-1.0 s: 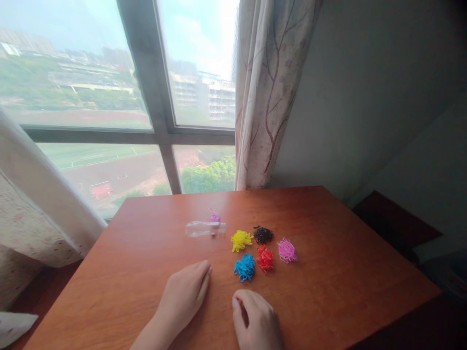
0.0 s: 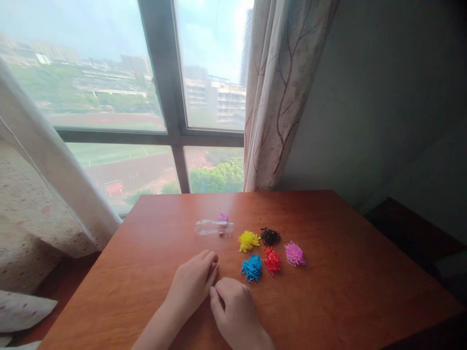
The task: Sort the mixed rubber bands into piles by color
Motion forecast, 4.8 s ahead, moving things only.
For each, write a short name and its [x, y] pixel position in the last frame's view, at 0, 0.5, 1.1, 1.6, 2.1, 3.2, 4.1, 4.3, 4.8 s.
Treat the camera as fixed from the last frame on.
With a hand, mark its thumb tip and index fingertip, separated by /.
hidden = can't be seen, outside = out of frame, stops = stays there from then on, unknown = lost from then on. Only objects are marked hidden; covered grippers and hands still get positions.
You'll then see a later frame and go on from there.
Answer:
clear plastic bottle: [214, 228] [218, 229] [213, 248] [214, 259] [209, 254] [211, 257] [215, 257] [217, 259] [233, 270]
bunch of blue rubber bands: [252, 268] [252, 268] [252, 268] [252, 268] [252, 268] [248, 259] [245, 267] [262, 256] [260, 246]
left hand: [214, 264]/[214, 270] [217, 239]/[222, 224] [214, 254]/[215, 239] [220, 265]/[219, 249] [217, 263]/[216, 249] [219, 263]/[220, 251] [223, 265]/[222, 252] [224, 266]/[224, 256] [236, 282]/[242, 271]
right hand: [217, 291]/[217, 307] [214, 294]/[215, 311] [221, 301]/[217, 316] [235, 295]/[224, 304] [239, 280]/[246, 260] [241, 265]/[239, 260] [240, 258]/[241, 268] [255, 245]/[256, 260] [260, 227]/[259, 237]

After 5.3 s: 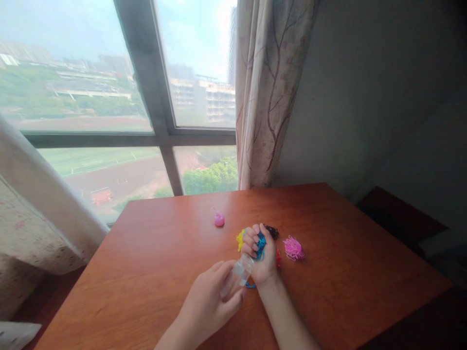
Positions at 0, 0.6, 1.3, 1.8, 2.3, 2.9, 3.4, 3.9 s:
bunch of blue rubber bands: [260, 245] [258, 247] [254, 254] [255, 254] [251, 254] [250, 257] [250, 258] [243, 258]
left hand: [237, 292]/[242, 282] [236, 292]/[240, 285] [231, 293]/[237, 285] [233, 293]/[237, 289] [232, 287]/[237, 278] [233, 284]/[240, 274] [232, 292]/[239, 283] [231, 283]/[238, 268]
right hand: [261, 226]/[260, 236] [260, 224]/[257, 234] [256, 226]/[252, 239] [259, 226]/[255, 239] [252, 233]/[248, 234] [246, 238]/[248, 231] [254, 230]/[245, 237] [249, 244]/[244, 237]

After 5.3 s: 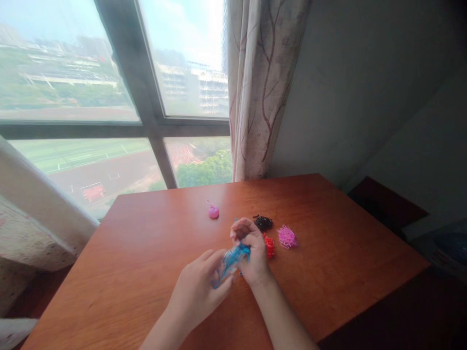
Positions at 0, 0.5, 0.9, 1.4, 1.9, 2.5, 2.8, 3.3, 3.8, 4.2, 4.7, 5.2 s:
clear plastic bottle: [227, 266] [228, 270] [230, 273] [230, 270] [229, 267] [228, 266] [226, 270] [226, 262] [222, 258] [213, 253] stops
bunch of blue rubber bands: [236, 256] [238, 261] [239, 264] [237, 263] [234, 260] [233, 260] [232, 265] [228, 261] [223, 257] [212, 256] [208, 264] [207, 264]
left hand: [227, 276]/[232, 268] [226, 280]/[233, 268] [227, 284]/[235, 273] [227, 282]/[233, 270] [229, 276]/[234, 265] [227, 275]/[234, 260] [224, 280]/[233, 261] [226, 273]/[231, 253] [226, 266]/[227, 250] [219, 258]/[219, 245] stops
right hand: [240, 244]/[242, 224] [246, 226]/[241, 226] [256, 220]/[246, 227] [247, 225]/[244, 217] [240, 241]/[241, 221] [240, 245]/[241, 222] [245, 227]/[232, 226] [246, 231]/[222, 233] [241, 242]/[222, 244] [247, 214]/[242, 216] [238, 219]/[234, 219] [236, 221]/[234, 219]

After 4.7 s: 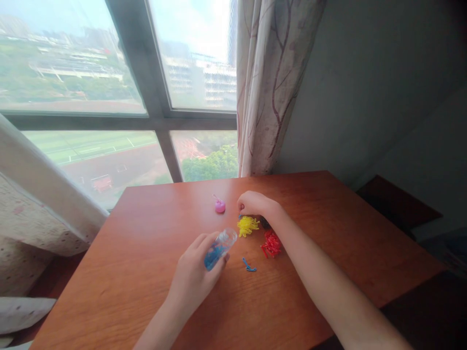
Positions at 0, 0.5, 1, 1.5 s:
single blue rubber band: [240, 217] [238, 217] [247, 258] hidden
right hand: [243, 214]/[240, 214] [242, 216]/[240, 214] [254, 256]/[251, 260] [255, 266]/[244, 267]

